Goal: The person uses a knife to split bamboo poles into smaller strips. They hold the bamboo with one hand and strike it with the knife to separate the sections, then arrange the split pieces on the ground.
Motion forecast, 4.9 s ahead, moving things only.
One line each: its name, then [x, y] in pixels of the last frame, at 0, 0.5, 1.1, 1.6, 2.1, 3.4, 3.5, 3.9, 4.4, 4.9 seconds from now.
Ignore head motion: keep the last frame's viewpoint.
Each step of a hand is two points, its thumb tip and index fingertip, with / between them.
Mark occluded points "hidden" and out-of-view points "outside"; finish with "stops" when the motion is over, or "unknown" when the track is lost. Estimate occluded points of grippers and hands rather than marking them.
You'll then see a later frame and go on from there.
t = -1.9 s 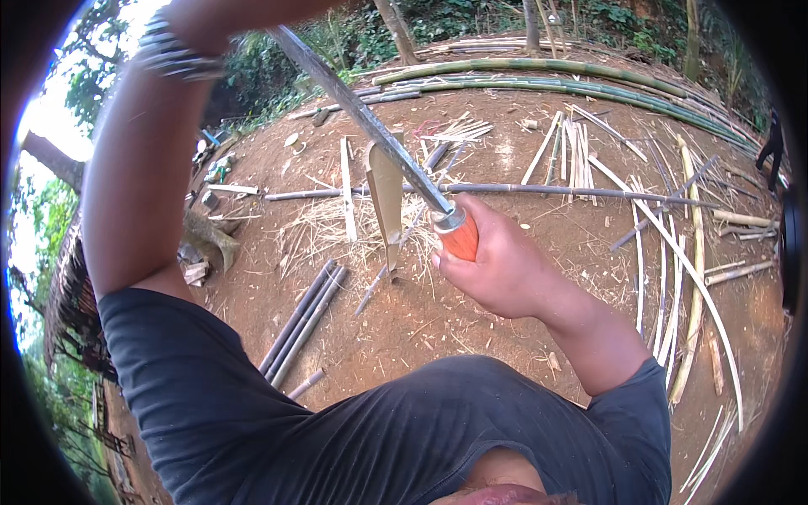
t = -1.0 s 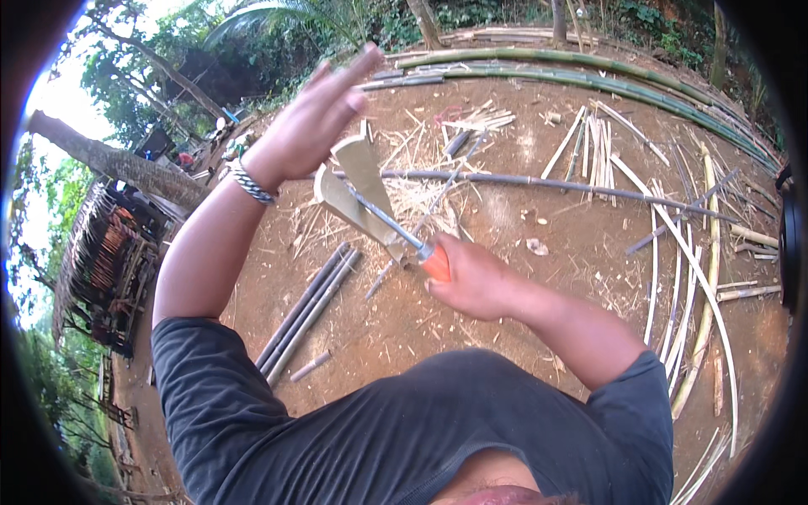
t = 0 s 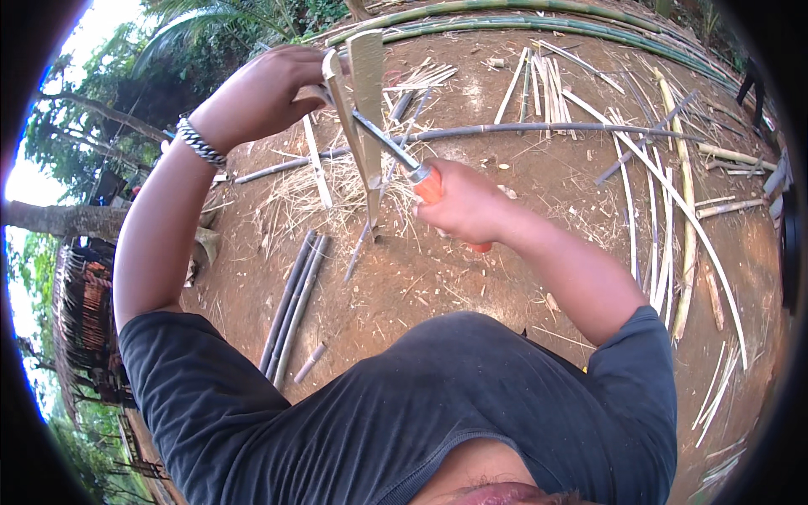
knife with orange handle: [391, 148] [415, 148] [458, 171] [459, 171] [428, 153] [402, 140] [382, 148] [363, 206] [318, 191] [338, 188]
dark split bamboo pole: [364, 158] [409, 144] [452, 155] [452, 151] [402, 164] [373, 161] [351, 167] [288, 173] [255, 175] [234, 177]
left hand: [321, 103]/[337, 75] [336, 93]/[358, 25] [413, 125]/[413, 111] [421, 119]/[428, 100] [425, 65]/[407, 62] [388, 31]/[379, 24] [353, 32]/[345, 29] [247, 60]/[245, 50] unknown
right hand: [420, 212]/[426, 186] [421, 219]/[427, 213] [472, 232]/[477, 217] [469, 225]/[475, 213] [437, 201]/[445, 191] [396, 180]/[404, 173] [382, 192]/[390, 182] [370, 237]/[376, 227] [341, 229]/[345, 216] [370, 216]/[368, 205]

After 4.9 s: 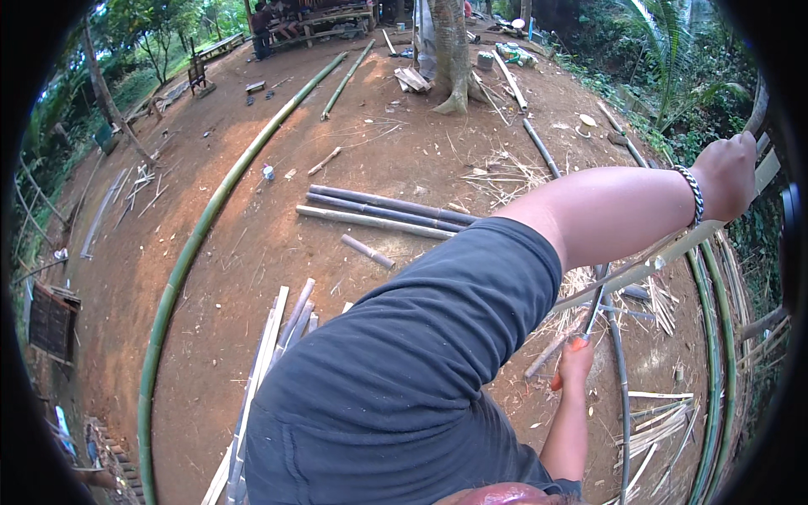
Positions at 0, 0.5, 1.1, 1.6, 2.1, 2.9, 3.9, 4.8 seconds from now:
knife with orange handle: [593, 307] [593, 316] [580, 316] [582, 304] [571, 296] [561, 306] [540, 312] [541, 303]
dark split bamboo pole: [650, 263] [652, 277] [639, 258] [609, 271] [598, 269] [604, 267] [616, 261] [612, 251]
left hand: [745, 178]/[741, 163] [742, 244]/[727, 171] [634, 264]/[630, 253] [638, 254]/[633, 249] [630, 256]/[627, 248] [641, 252]/[640, 250] [650, 250]/[646, 249] [614, 255]/[615, 235]
right hand: [569, 347]/[579, 341] [564, 354]/[572, 348] [552, 330]/[561, 330] [554, 323]/[561, 326] [548, 308]/[557, 309] [541, 323]/[549, 327] [527, 322]/[529, 324] [528, 327]/[529, 328]

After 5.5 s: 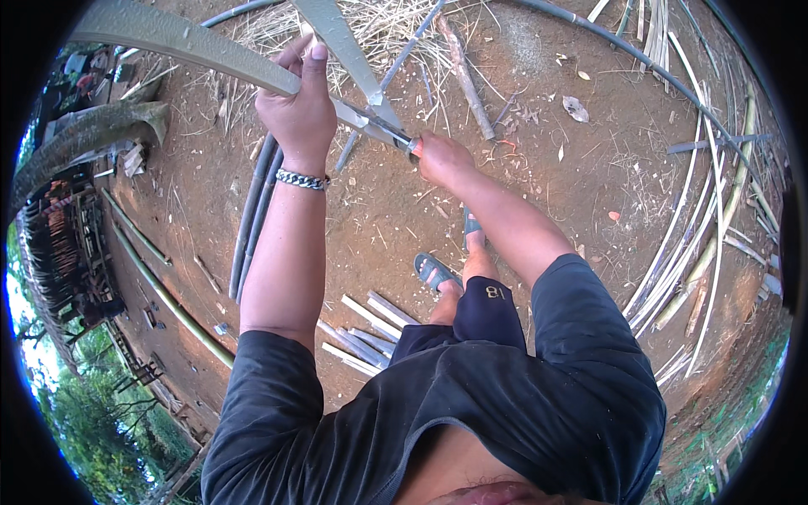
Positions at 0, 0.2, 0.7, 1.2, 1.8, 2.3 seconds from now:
knife with orange handle: [389, 133] [389, 133] [398, 154] [388, 135] [399, 141] [398, 140]
dark split bamboo pole: [271, 78] [275, 78] [303, 97] [309, 83] [296, 96] [291, 116]
left hand: [315, 49]/[313, 51] [325, 48]/[314, 50] [293, 47]/[290, 54] [295, 26]/[292, 26] [259, 42]/[264, 28] [251, 59]/[251, 43]
right hand: [420, 153]/[428, 148] [417, 160]/[423, 154] [411, 182]/[416, 176] [420, 162]/[423, 162] [422, 156]/[426, 154] [427, 153]/[430, 149]

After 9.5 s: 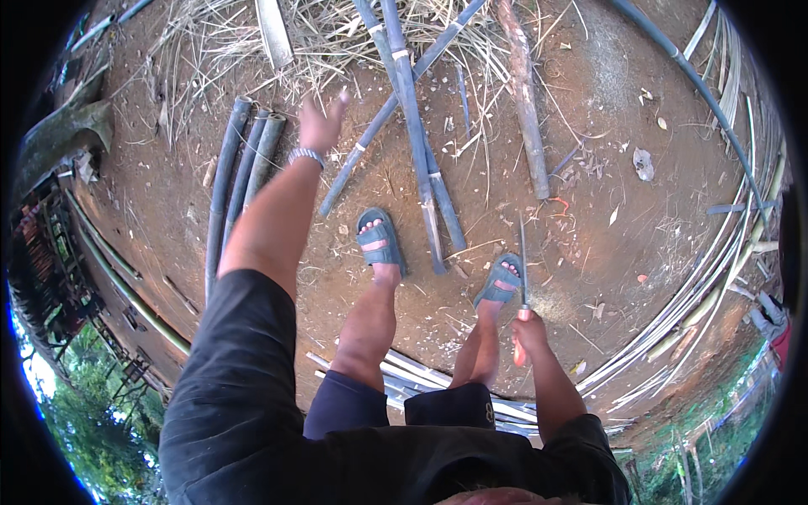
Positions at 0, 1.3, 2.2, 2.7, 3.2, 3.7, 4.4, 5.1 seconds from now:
knife with orange handle: [524, 278] [537, 299] [513, 289] [490, 266] [465, 250] [457, 258] [331, 212] [194, 318]
dark split bamboo pole: [405, 82] [424, 136] [437, 111] [402, 103] [420, 51] stops
dark bamboo half: [394, 76] [400, 103] [461, 67] [414, 65] [420, 30] stops
wide pale bamboo half: [273, 28] [273, 28] [273, 28] [273, 28] [273, 28] [263, 32] [157, 158] [98, 463]
left hand: [345, 97]/[304, 96] [449, 207]/[433, 204] [381, 160]/[373, 142] [351, 151]/[341, 129] [281, 52]/[261, 54] [258, 47]/[259, 50] [207, 236]/[216, 244] [182, 477]/[194, 479]
right hand: [512, 321]/[516, 317] [520, 347]/[525, 343] [503, 338]/[507, 334] [485, 318]/[488, 314] [458, 306]/[462, 300] [448, 312]/[451, 305] [396, 255]/[394, 234] [269, 322]/[256, 306]

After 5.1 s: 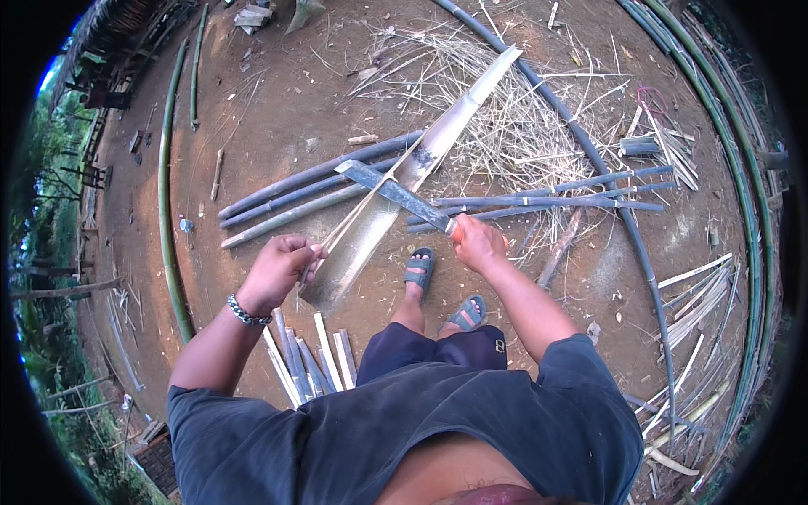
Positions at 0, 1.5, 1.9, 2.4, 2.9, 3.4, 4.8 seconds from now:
knife with orange handle: [410, 202] [473, 94] [498, 94] [462, 64] [393, 105] [474, 165] [486, 189]
wide pale bamboo half: [410, 170] [309, 77] [384, 64] hidden hidden hidden hidden
left hand: [318, 246]/[324, 257] [321, 190]/[242, 94] [462, 78]/[392, 26] unknown
right hand: [459, 238]/[464, 228] [503, 161]/[513, 155] [523, 166]/[531, 158] [485, 235]/[520, 193] [486, 314]/[515, 263] [556, 309]/[580, 274] [515, 255]/[519, 251]

